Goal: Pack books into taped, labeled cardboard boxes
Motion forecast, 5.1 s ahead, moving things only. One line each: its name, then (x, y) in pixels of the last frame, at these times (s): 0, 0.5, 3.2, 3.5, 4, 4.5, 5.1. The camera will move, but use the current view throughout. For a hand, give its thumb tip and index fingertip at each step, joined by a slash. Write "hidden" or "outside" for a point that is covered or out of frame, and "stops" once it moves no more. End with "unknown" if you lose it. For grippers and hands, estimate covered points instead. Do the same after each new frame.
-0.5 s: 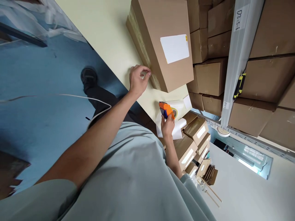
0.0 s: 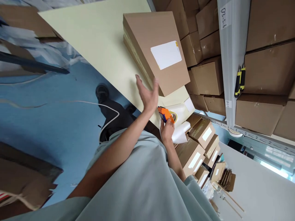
orange and blue tape dispenser: (166, 115) (143, 108) (167, 110) (157, 106) (157, 107) (144, 113) (160, 107)
taped cardboard box: (156, 53) (149, 47) (144, 69) (141, 66) (127, 56) (147, 67) (144, 67)
left hand: (160, 81)/(141, 70) (149, 71)/(138, 43) (165, 96)/(163, 91) (149, 106)/(156, 92) (169, 75)/(164, 68) (153, 98)/(155, 94) (132, 108)/(130, 106)
right hand: (162, 120)/(166, 119) (143, 117)/(141, 114) (167, 116)/(165, 111) (158, 113)/(155, 109) (157, 114)/(154, 110) (148, 123)/(141, 118) (161, 114)/(158, 109)

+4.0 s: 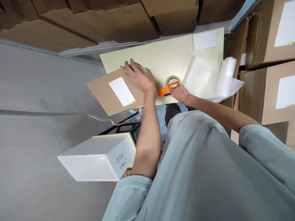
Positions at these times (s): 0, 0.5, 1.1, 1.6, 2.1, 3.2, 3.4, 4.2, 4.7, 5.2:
orange and blue tape dispenser: (170, 87) (167, 101) (173, 84) (175, 92) (165, 99) (166, 81) (159, 51) outside hidden hidden
taped cardboard box: (122, 90) (127, 81) (126, 85) (120, 89) (122, 88) (110, 90) (101, 90) (28, 76) (97, 82) (118, 84)
left hand: (136, 62)/(133, 60) (154, 91)/(155, 83) (153, 109)/(153, 107) (120, 53)/(116, 50) (139, 72)/(134, 62) (128, 56)/(118, 45) (121, 51)/(113, 40) unknown
right hand: (175, 91)/(173, 90) (175, 105)/(171, 104) (179, 88)/(176, 86) (179, 97)/(177, 95) (170, 101)/(166, 100) (157, 85)/(160, 84) (149, 61)/(159, 58) unknown

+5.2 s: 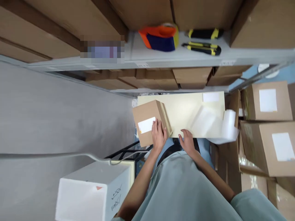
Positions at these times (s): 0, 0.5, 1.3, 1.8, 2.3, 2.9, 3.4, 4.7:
taped cardboard box: (151, 122) (154, 126) (151, 130) (155, 130) (157, 118) stops
white adhesive label: (211, 97) (211, 97) (211, 97) (211, 97) (211, 97) (211, 97) (208, 98) (198, 97)
left hand: (165, 128)/(161, 120) (165, 130)/(162, 121) (161, 126)/(161, 119) (139, 125)/(138, 120) (144, 126)/(141, 120) (199, 106)/(199, 101) (202, 104)/(201, 101) (195, 95)/(194, 98)
right hand: (180, 134)/(179, 131) (174, 145)/(175, 139) (173, 140)/(174, 135) unknown

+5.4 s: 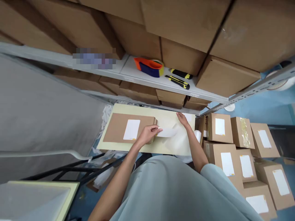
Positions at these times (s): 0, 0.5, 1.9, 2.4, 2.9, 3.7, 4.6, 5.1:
white adhesive label: (166, 133) (120, 136) (49, 160) (100, 144) (100, 139) (103, 140) (119, 135) (126, 134)
white label backing paper: hidden hidden hidden (64, 115) outside hidden hidden hidden
left hand: (164, 129)/(159, 132) (93, 151)/(116, 146) (37, 169)/(60, 165) (56, 121)/(61, 121) (63, 115)/(78, 116) (85, 148)/(97, 146) (112, 135)/(115, 134) (119, 133)/(120, 133)
right hand: (177, 113)/(176, 113) (115, 142)/(126, 143) (40, 168)/(60, 162) (97, 152)/(107, 152) (97, 151)/(107, 150) (108, 143)/(116, 143) (120, 136)/(126, 138) (129, 133)/(133, 135)

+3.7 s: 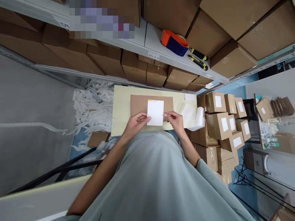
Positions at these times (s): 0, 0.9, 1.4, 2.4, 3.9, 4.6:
left hand: (152, 117)/(148, 119) (156, 110)/(152, 110) (152, 110)/(151, 111) (152, 110)/(151, 111) (156, 112)/(155, 103) (152, 111)/(152, 102)
right hand: (164, 114)/(164, 115) (167, 108)/(166, 112) (162, 109)/(162, 111) (162, 110)/(162, 112) (157, 112)/(158, 101) (160, 113)/(159, 106)

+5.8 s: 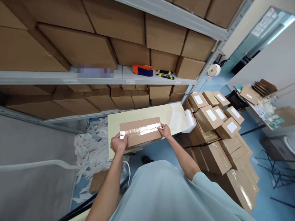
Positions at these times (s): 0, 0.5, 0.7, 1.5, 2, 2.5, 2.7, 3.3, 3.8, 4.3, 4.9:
taped cardboard box: (141, 133) (188, 151) (207, 173) (252, 200) (266, 166) (266, 146) (254, 144) (265, 150) hidden hidden hidden
white adhesive label: hidden hidden hidden hidden hidden (270, 146) (258, 144) (266, 149) hidden hidden hidden
right hand: (158, 127)/(159, 125) (203, 162)/(204, 159) (219, 194)/(220, 192) outside (277, 187)/(273, 189) (270, 165)/(266, 166) (256, 163)/(252, 163) (264, 163)/(262, 165) (211, 175)/(207, 172) outside outside

